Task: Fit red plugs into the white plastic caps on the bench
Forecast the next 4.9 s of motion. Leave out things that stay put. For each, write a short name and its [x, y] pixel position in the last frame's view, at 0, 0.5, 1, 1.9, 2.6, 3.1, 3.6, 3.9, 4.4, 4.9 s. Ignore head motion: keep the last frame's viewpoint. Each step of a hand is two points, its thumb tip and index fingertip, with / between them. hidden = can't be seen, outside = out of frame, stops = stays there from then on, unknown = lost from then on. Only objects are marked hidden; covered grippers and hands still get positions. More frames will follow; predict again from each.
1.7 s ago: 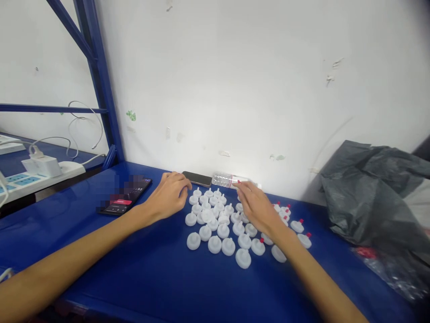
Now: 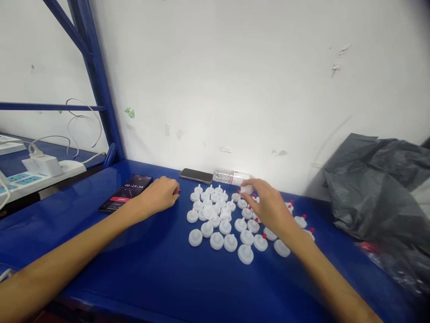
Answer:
white plastic cap: [247, 189] [239, 195] [228, 203] [220, 207] [217, 212] [245, 196] hidden hidden hidden hidden
small red plug: [179, 192] [190, 194] [202, 197] [212, 204] [210, 208] hidden hidden hidden hidden hidden
white plastic cap: hidden hidden hidden hidden hidden hidden [239, 211] [239, 211] [235, 210] [221, 200]
left hand: [172, 194]/[174, 200] [177, 196]/[176, 202] [200, 195]/[200, 197] [210, 201]/[214, 204] [210, 203]/[212, 212] [177, 181]/[178, 186] [176, 192]/[176, 197] [178, 190]/[180, 196] [188, 189]/[189, 193] [205, 194]/[210, 193]
right hand: [245, 192]/[240, 188] [239, 196]/[231, 193] [225, 204]/[219, 197] [219, 210]/[211, 200] [218, 212]/[203, 204] [239, 195]/[238, 196] [238, 202]/[238, 205] [235, 205]/[235, 210] [231, 204]/[226, 210] [238, 206]/[215, 201]

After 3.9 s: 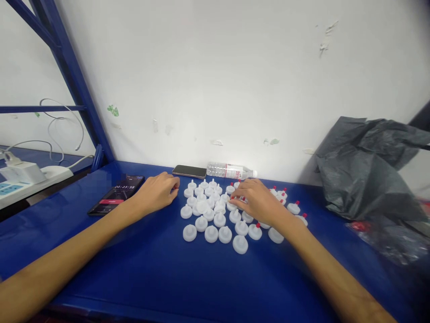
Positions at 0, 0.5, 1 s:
white plastic cap: [232, 205] [228, 203] [213, 194]
left hand: [171, 188]/[174, 193] [180, 186]/[183, 189] [196, 190]/[202, 188]
right hand: [230, 198]/[229, 202] [224, 197]/[221, 204] [231, 198]/[207, 195]

